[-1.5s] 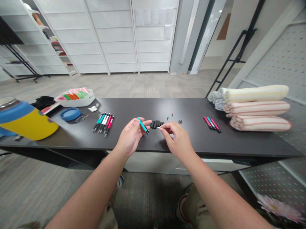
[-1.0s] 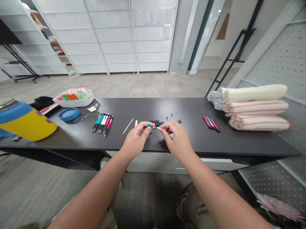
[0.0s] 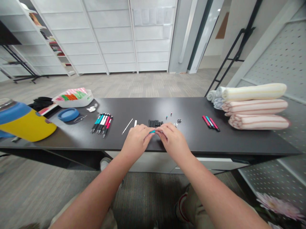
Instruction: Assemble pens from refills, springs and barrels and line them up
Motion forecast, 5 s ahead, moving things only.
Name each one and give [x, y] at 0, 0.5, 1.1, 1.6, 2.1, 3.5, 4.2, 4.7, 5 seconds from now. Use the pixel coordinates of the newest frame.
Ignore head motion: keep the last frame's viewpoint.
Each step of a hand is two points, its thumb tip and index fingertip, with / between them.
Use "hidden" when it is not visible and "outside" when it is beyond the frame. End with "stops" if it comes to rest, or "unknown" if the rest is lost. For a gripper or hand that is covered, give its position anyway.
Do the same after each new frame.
teal pen barrel: [152, 132] [139, 122] [123, 125] [140, 128] [146, 131] [154, 135] stops
white pen refill: [127, 126] [127, 125] [127, 124] [154, 124] [165, 131] [162, 135] [162, 136] [161, 135] [161, 133]
left hand: [152, 134]/[156, 130] [140, 124]/[142, 122] [124, 128]/[121, 130] [147, 128]/[144, 134] [150, 132]/[155, 131] [154, 136]/[162, 133] [155, 136]/[163, 133] [154, 137]/[159, 137] [155, 136]/[161, 134]
right hand: [158, 132]/[154, 132] [160, 133]/[156, 132] [159, 134]/[155, 134] [159, 134]/[152, 124] [162, 131]/[156, 127] [158, 137]/[156, 136] [159, 137]/[156, 137] [155, 138]/[157, 133] [160, 135]/[159, 135]

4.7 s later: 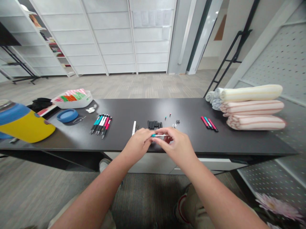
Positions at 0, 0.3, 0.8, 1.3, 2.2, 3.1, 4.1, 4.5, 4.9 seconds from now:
teal pen barrel: [153, 136] [152, 135] [151, 134] [142, 130] [132, 128] [133, 125] [140, 130] [142, 132] [145, 137]
white pen refill: [160, 135] [160, 134] [158, 133] [140, 119] [129, 114] [135, 116] [146, 129] [146, 132] hidden
black pen front tube: [160, 125] [160, 125] [160, 125] [160, 125] [155, 131] [157, 132] [155, 128] [153, 131] [150, 136]
left hand: [153, 138]/[158, 138] [154, 137]/[160, 135] [153, 136]/[158, 136] [147, 128]/[148, 126] [134, 122]/[140, 122] [137, 125]/[141, 125] [140, 133]/[143, 131] [141, 135]/[144, 133] [145, 138]/[147, 135]
right hand: [154, 139]/[156, 134] [159, 135]/[158, 136] [155, 139]/[156, 132] [171, 126]/[170, 126] [154, 134]/[153, 127] [157, 136]/[159, 133] [161, 131]/[159, 129] [159, 133]/[156, 132] [154, 138]/[152, 136]

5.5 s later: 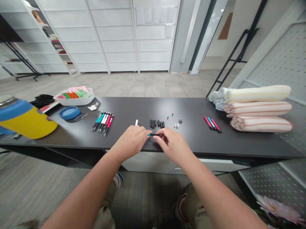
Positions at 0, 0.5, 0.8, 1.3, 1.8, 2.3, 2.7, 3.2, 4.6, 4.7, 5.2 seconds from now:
black pen front tube: [154, 135] [155, 136] [156, 136] [156, 137] [155, 137] [154, 136] [151, 130] [151, 130] stops
right hand: [156, 137]/[157, 137] [156, 138]/[156, 139] [155, 139]/[155, 138] [154, 140]/[155, 137] [154, 139]/[154, 140] [156, 138]/[156, 137] [168, 131]/[163, 123] [167, 130]/[165, 121] [161, 131]/[166, 126] stops

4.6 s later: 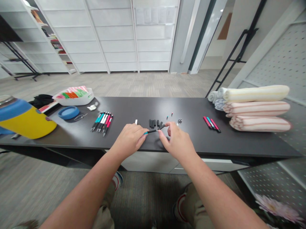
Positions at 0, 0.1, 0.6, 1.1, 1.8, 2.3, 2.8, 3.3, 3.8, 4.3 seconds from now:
black rubber grip sleeve: [162, 127] [161, 128] [160, 129] [159, 130] [155, 132] [154, 133] [155, 133] [155, 135] stops
right hand: [160, 131]/[165, 126] [160, 132]/[164, 126] [158, 132]/[164, 127] [158, 133]/[163, 129] [157, 137]/[159, 130] [165, 135]/[165, 134] [163, 137]/[165, 133] [162, 140]/[164, 134] [161, 141]/[162, 135] [161, 142]/[162, 135]

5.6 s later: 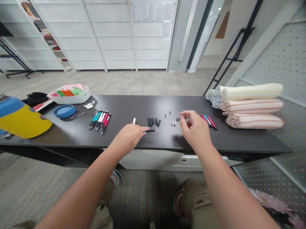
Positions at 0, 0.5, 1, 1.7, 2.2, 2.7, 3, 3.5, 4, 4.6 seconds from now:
teal pen barrel: [144, 132] [144, 132] [144, 132] [144, 132] [145, 133] [146, 134] [145, 133] [145, 133] [144, 134] [135, 128]
black rubber grip sleeve: [151, 130] [150, 131] [150, 131] [150, 130] [151, 131] [151, 132] [151, 132] [151, 134] [150, 134] [143, 124]
silver pen tip cone: [178, 119] [178, 119] [178, 120] [172, 123] [158, 131] [156, 132] [156, 133] [155, 135] [152, 129] [149, 122]
left hand: [145, 135]/[148, 130] [145, 135]/[148, 130] [145, 135]/[148, 130] [145, 135]/[148, 130] [146, 136]/[148, 131] [145, 136]/[149, 131] [145, 136]/[147, 131] [146, 136]/[147, 133] [146, 137]/[148, 132] [142, 128]/[142, 124]
right hand: [182, 119]/[180, 117] [181, 121]/[179, 119] [181, 122]/[180, 120] [173, 123]/[173, 124] [159, 133]/[158, 132] [157, 133]/[156, 135] [157, 135]/[156, 136] [156, 136]/[156, 138] [156, 136]/[157, 141] [165, 122]/[162, 128]

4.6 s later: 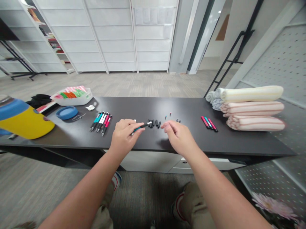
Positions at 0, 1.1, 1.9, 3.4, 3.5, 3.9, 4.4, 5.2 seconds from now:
teal pen barrel: [136, 129] [134, 127] [134, 128] [135, 129] [135, 129] [136, 128] [141, 125] [143, 125]
black rubber grip sleeve: [143, 126] [128, 114] [128, 114] [130, 114] [130, 114] [129, 114] [128, 116] [129, 118]
silver pen tip cone: [149, 123] [125, 108] [126, 108] [128, 108] [128, 108] [125, 109] [123, 113] [124, 115]
small teal pen button: [165, 117] hidden hidden hidden hidden [153, 133] [154, 129] [154, 129]
left hand: [142, 130]/[143, 126] [132, 117]/[133, 117] [132, 118]/[134, 118] [133, 118]/[135, 118] [134, 118]/[135, 118] [134, 118]/[135, 118] [136, 119]/[136, 119] [138, 121]/[138, 119]
right hand: [165, 124]/[162, 130] [165, 122]/[163, 122] [159, 135]/[159, 137] [164, 137]/[163, 139] [162, 137]/[162, 138] [155, 134]/[153, 135] [154, 130]/[154, 131] [153, 132]/[155, 130]

